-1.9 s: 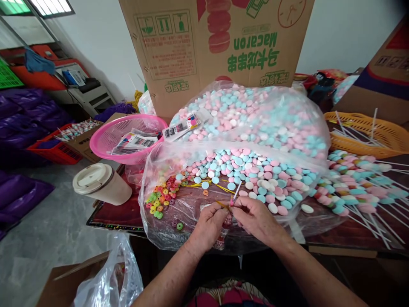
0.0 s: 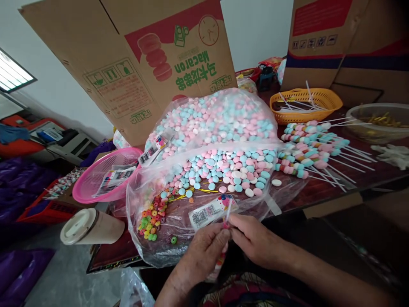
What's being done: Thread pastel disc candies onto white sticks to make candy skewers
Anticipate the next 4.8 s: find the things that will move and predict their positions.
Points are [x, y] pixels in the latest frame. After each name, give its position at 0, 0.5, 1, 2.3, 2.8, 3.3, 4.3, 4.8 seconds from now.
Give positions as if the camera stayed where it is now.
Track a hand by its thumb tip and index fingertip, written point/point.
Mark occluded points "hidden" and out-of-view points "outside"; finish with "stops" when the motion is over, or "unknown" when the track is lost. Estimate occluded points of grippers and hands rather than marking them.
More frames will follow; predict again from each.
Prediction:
pastel candy skewer: hidden hidden hidden hidden hidden hidden [256, 205] [242, 202]
printed clear candy wrapper: [211, 212] [225, 202] [219, 208] [248, 195] [235, 177] [227, 192] [245, 209] [223, 206]
left hand: [230, 231]/[230, 251] [239, 207]/[237, 195] [211, 200]/[212, 206] unknown

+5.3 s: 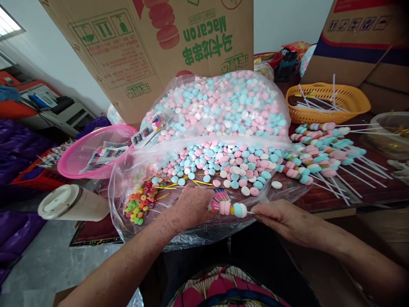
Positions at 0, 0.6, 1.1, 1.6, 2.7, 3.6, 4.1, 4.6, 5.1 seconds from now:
pastel candy skewer: [230, 209] [231, 210] [234, 209] [231, 212] [213, 219] [177, 255] [171, 243] [166, 234] [178, 230]
printed clear candy wrapper: [215, 206] [218, 211] [219, 211] [221, 211] [213, 219] [177, 255] [171, 243] [166, 234] [178, 230]
gold twist tie: hidden hidden hidden hidden hidden hidden [188, 189] [191, 186] [172, 202]
left hand: [220, 213]/[218, 206] [232, 230]/[222, 215] [232, 217]/[234, 192] [220, 231]/[222, 224] [224, 217]/[220, 227] [194, 220]/[203, 228] [188, 240]/[187, 241] [169, 205]/[172, 212] [183, 204]/[188, 209]
right hand: [256, 212]/[258, 225] [265, 208]/[251, 209] [251, 212]/[249, 221] [263, 214]/[250, 217] [234, 206]/[242, 217] [199, 218]/[185, 213] [193, 239]/[199, 249] [204, 181]/[203, 187] [184, 201]/[176, 188]

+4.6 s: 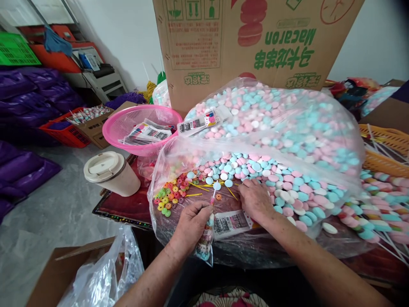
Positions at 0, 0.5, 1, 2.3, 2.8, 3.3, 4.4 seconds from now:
pastel candy skewer: [206, 239] [225, 242] [229, 253] [264, 201] hidden hidden hidden
printed clear candy wrapper: [206, 239] [225, 242] [229, 253] [264, 196] hidden hidden hidden
printed clear candy wrapper: [231, 223] [231, 223] [231, 223] [231, 223] [267, 216] [265, 219] [334, 242]
gold twist tie: [233, 194] [231, 209] [235, 222] hidden hidden hidden hidden
left hand: [213, 207]/[213, 216] [231, 213]/[236, 220] [244, 232]/[241, 236] unknown
right hand: [244, 192]/[240, 198] [238, 211]/[227, 192] [239, 231]/[244, 248] [264, 226]/[283, 256] unknown

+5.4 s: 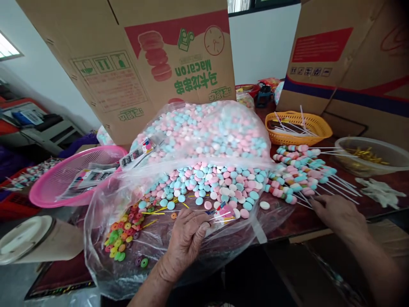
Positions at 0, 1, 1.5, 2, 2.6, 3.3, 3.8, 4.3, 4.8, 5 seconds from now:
pastel candy skewer: hidden [251, 233] [235, 242] [216, 241] [211, 246] [200, 258] [191, 290] outside [152, 257] [152, 275]
printed clear candy wrapper: [220, 218] [230, 240] [227, 245] [206, 246] [208, 248] [193, 263] [178, 299] outside [137, 262] [134, 279]
left hand: [207, 224]/[215, 221] [227, 246]/[228, 229] [247, 262]/[234, 248] [225, 272]/[221, 216] [217, 261]/[216, 244] [209, 260]/[205, 267] [208, 265]/[206, 278] [204, 285]/[192, 300] [160, 251]/[165, 260] [162, 242]/[163, 255]

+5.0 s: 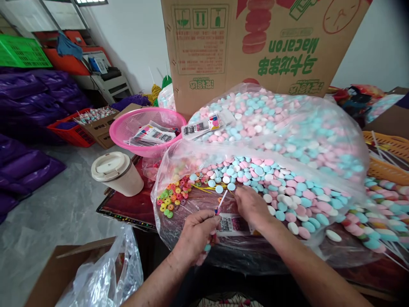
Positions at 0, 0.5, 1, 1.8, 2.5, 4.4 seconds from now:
pastel candy skewer: [208, 241] [237, 260] [244, 263] [247, 278] [294, 268] hidden
printed clear candy wrapper: [208, 241] [237, 260] [244, 263] [247, 278] [300, 280] hidden
printed clear candy wrapper: [233, 224] [233, 224] [233, 224] [233, 224] [233, 224] [260, 223]
gold twist tie: [233, 196] [241, 234] [246, 229] [256, 249] hidden hidden
left hand: [220, 216]/[219, 229] [246, 231]/[245, 240] [253, 231]/[249, 236] [264, 255]/[259, 259] [247, 213]/[264, 219] [255, 213]/[249, 215]
right hand: [242, 196]/[239, 200] [248, 229]/[252, 242] [260, 239]/[253, 241] [262, 253]/[261, 269] [304, 267]/[296, 274] unknown

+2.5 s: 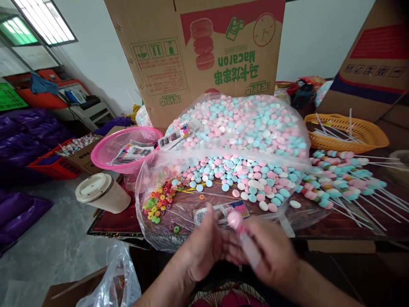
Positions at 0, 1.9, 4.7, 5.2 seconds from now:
pastel candy skewer: hidden hidden [303, 225] [280, 234]
printed clear candy wrapper: [219, 213] [235, 211] [266, 222] [262, 236]
left hand: [206, 200]/[228, 204] [230, 203]/[226, 206] [274, 239]/[261, 211] [288, 263]/[266, 239]

